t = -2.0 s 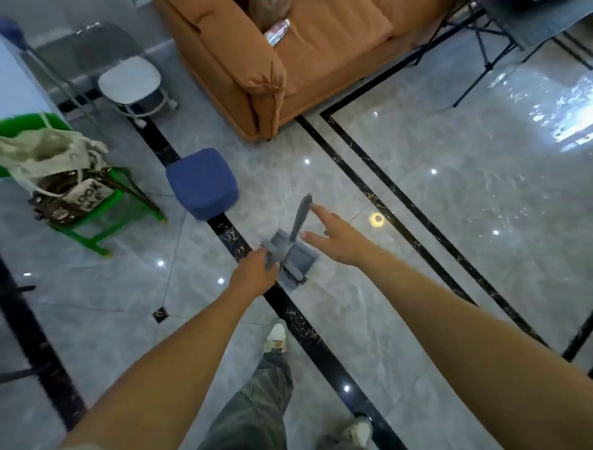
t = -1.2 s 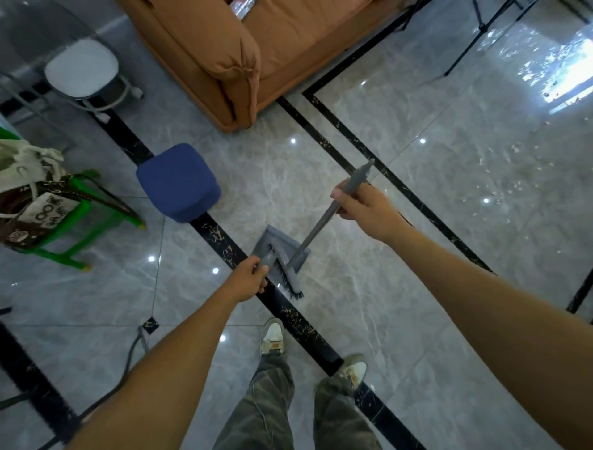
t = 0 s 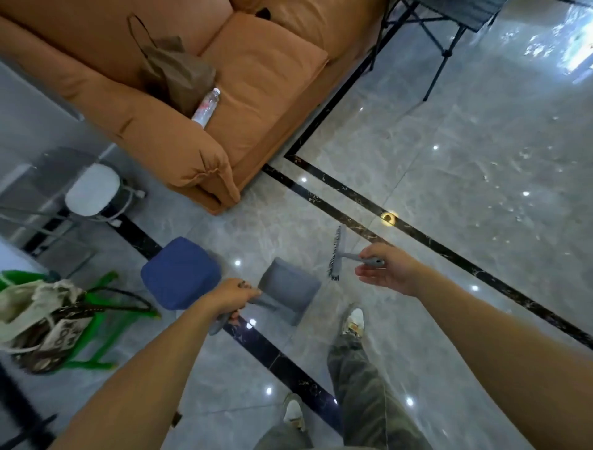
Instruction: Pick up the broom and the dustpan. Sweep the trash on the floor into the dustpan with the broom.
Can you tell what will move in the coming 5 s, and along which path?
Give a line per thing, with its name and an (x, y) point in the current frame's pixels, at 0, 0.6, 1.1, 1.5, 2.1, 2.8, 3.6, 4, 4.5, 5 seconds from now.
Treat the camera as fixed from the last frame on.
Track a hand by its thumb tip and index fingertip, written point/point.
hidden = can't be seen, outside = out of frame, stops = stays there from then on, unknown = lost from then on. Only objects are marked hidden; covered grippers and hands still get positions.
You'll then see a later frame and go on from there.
gray broom: (345, 255) (339, 168) (289, 136) (352, 157) (463, 189) (487, 213) (507, 142) (440, 71) (453, 110) (539, 167)
gray long-handled dustpan: (285, 291) (286, 191) (273, 159) (299, 148) (385, 126) (474, 114) (452, 68) (403, 55) (405, 58) (489, 75)
left hand: (258, 291)/(248, 300) (255, 204)/(252, 216) (247, 172)/(234, 173) (273, 155)/(264, 148) (364, 128)/(358, 131) (456, 111)/(439, 121) (437, 61)/(424, 70) (385, 57)/(376, 54) (390, 60)/(382, 54) (468, 76)/(457, 74)
right hand: (360, 257)/(361, 258) (368, 197)/(363, 201) (313, 157)/(309, 154) (388, 183)/(384, 182) (494, 226)/(487, 224) (547, 250)/(535, 245) (531, 176)/(523, 174) (464, 99)/(458, 102) (476, 132)/(471, 136) (544, 191)/(540, 193)

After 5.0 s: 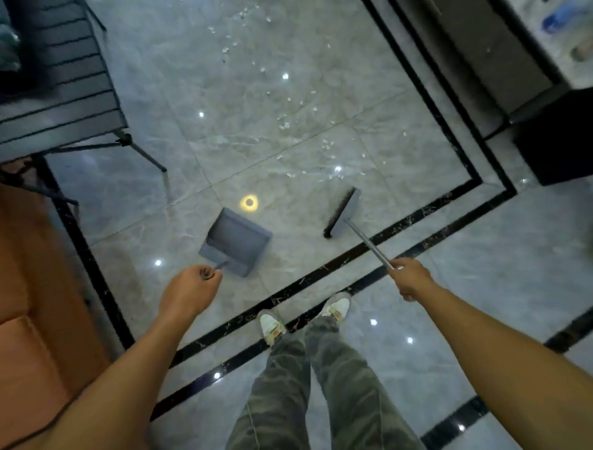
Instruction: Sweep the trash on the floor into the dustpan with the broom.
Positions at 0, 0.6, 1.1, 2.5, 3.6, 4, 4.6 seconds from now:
gray broom: (357, 230) (505, 281) (465, 285) (456, 79) (350, 122) (329, 115) (345, 121)
gray long-handled dustpan: (233, 243) (385, 201) (412, 156) (342, 32) (278, 122) (250, 129) (252, 127)
left hand: (219, 271)/(211, 291) (365, 208)/(352, 221) (392, 162)/(376, 172) (333, 23)/(324, 34) (231, 139)/(214, 146) (213, 147)/(202, 155) (224, 138)/(213, 145)
right hand: (397, 273)/(390, 265) (504, 341)/(501, 346) (458, 331)/(448, 326) (471, 116)/(465, 122) (382, 151)/(373, 155) (365, 137)/(360, 138) (398, 147)/(392, 145)

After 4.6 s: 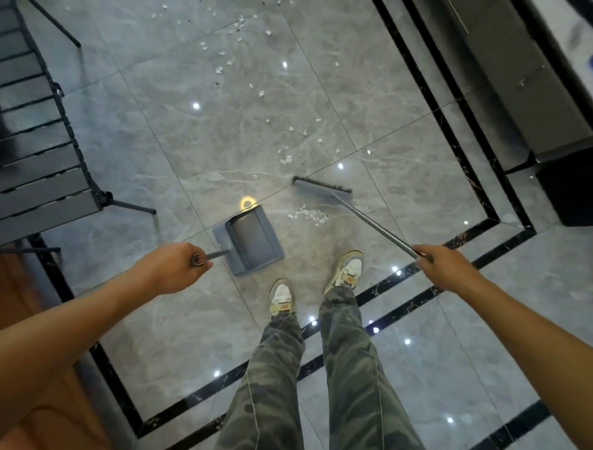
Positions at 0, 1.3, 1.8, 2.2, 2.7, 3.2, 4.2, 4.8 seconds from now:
gray broom: (357, 212) (283, 234) (294, 182) (290, 128) (363, 76) (423, 39) (318, 7) outside
gray long-handled dustpan: (246, 241) (255, 234) (246, 219) (248, 168) (287, 96) (308, 4) outside outside
left hand: (211, 261)/(199, 274) (230, 241)/(211, 257) (219, 238)/(206, 252) (222, 192)/(210, 204) (261, 111)/(249, 122) (273, 4)/(257, 19) outside outside
right hand: (419, 258)/(412, 247) (331, 282)/(322, 276) (347, 234)/(339, 228) (347, 148)/(338, 153) (423, 96)/(413, 102) (477, 77)/(465, 78) (337, 42)/(327, 50) outside

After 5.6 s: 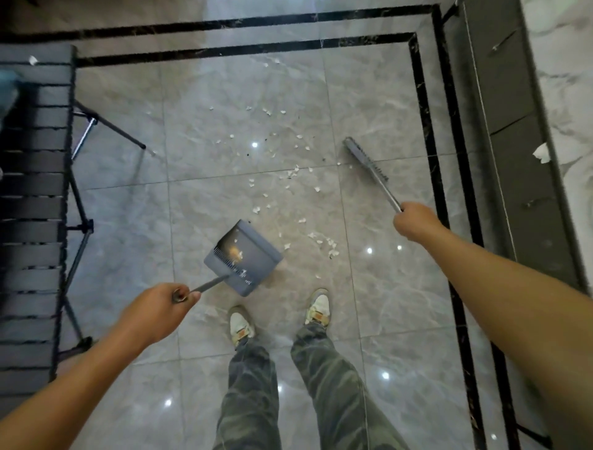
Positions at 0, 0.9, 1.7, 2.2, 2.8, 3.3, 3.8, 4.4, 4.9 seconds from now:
gray broom: (377, 176) (276, 194) (239, 226) (261, 225) (285, 235) (350, 253) (342, 277) (357, 307) (267, 310)
gray long-handled dustpan: (242, 259) (190, 279) (165, 301) (201, 282) (208, 281) (228, 273) (240, 283) (241, 293) (236, 298)
left hand: (199, 291)/(177, 313) (150, 324)/(128, 351) (114, 346)/(93, 372) (149, 324)/(127, 346) (146, 325)/(126, 345) (178, 318)/(164, 330) (199, 301)/(190, 299) (208, 294)/(193, 296) (214, 288)/(193, 294)
right hand: (401, 217)/(400, 216) (322, 222)/(319, 220) (303, 256)/(293, 247) (328, 257)/(320, 244) (353, 255)/(337, 246) (443, 284)/(425, 268) (387, 342)/(379, 322) (379, 381)/(378, 364) (280, 386)/(278, 368)

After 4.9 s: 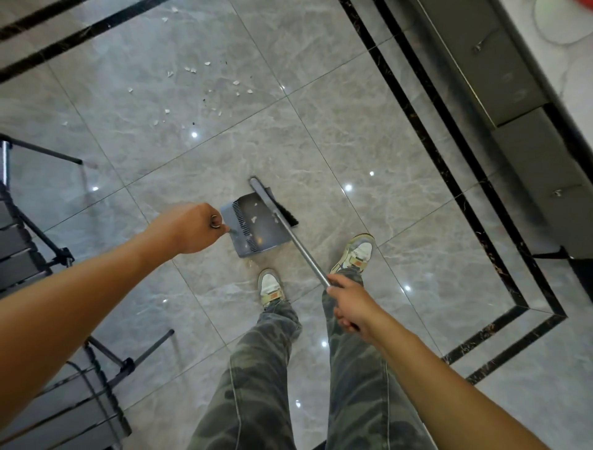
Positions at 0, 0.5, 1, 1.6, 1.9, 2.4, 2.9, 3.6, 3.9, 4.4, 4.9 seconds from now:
gray broom: (289, 230) (308, 223) (279, 217) (325, 134) (332, 73) (277, 5) (158, 13) outside outside outside outside
gray long-handled dustpan: (255, 224) (251, 226) (249, 219) (269, 156) (257, 109) (173, 51) (99, 51) outside outside outside outside
white paper scraps: (271, 217) (271, 217) (248, 217) (287, 116) (286, 32) outside outside outside outside outside outside
left hand: (228, 225)/(210, 236) (224, 226)/(204, 240) (223, 227)/(204, 241) (237, 176)/(220, 195) (223, 128)/(207, 151) (139, 88)/(125, 114) (78, 99)/(66, 121) (29, 11)/(33, 33) outside outside outside
right hand: (335, 287)/(325, 276) (346, 282)/(339, 268) (330, 290)/(320, 277) (379, 193)/(369, 185) (394, 123)/(381, 121) (315, 48)/(305, 54) (204, 47)/(199, 53) outside outside outside outside

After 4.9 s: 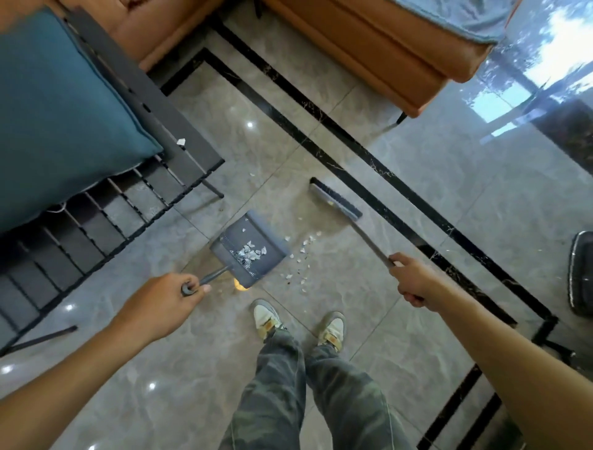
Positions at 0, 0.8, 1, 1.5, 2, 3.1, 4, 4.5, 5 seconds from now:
gray broom: (355, 225) (269, 131) (290, 134) (275, 125) (313, 223) (336, 256) (358, 207) (389, 290) (364, 277)
gray long-handled dustpan: (248, 251) (239, 200) (241, 194) (247, 226) (298, 337) (383, 385) (375, 308) (385, 327) (383, 341)
white paper scraps: (250, 252) (242, 202) (244, 196) (250, 227) (303, 337) (386, 383) (379, 307) (387, 325) (387, 341)
left hand: (209, 285)/(180, 301) (214, 251)/(195, 274) (228, 246)/(219, 272) (244, 296)/(246, 321) (335, 419)/outside (439, 440)/outside (401, 348)/(417, 367) (401, 361)/(419, 380) (398, 373)/(415, 394)
right hand: (398, 270)/(388, 262) (323, 149)/(313, 147) (353, 139)/(343, 143) (342, 120)/(332, 125) (377, 203)/(365, 207) (363, 175)/(345, 197) (427, 182)/(411, 182) (460, 252)/(447, 259) (443, 248)/(425, 248)

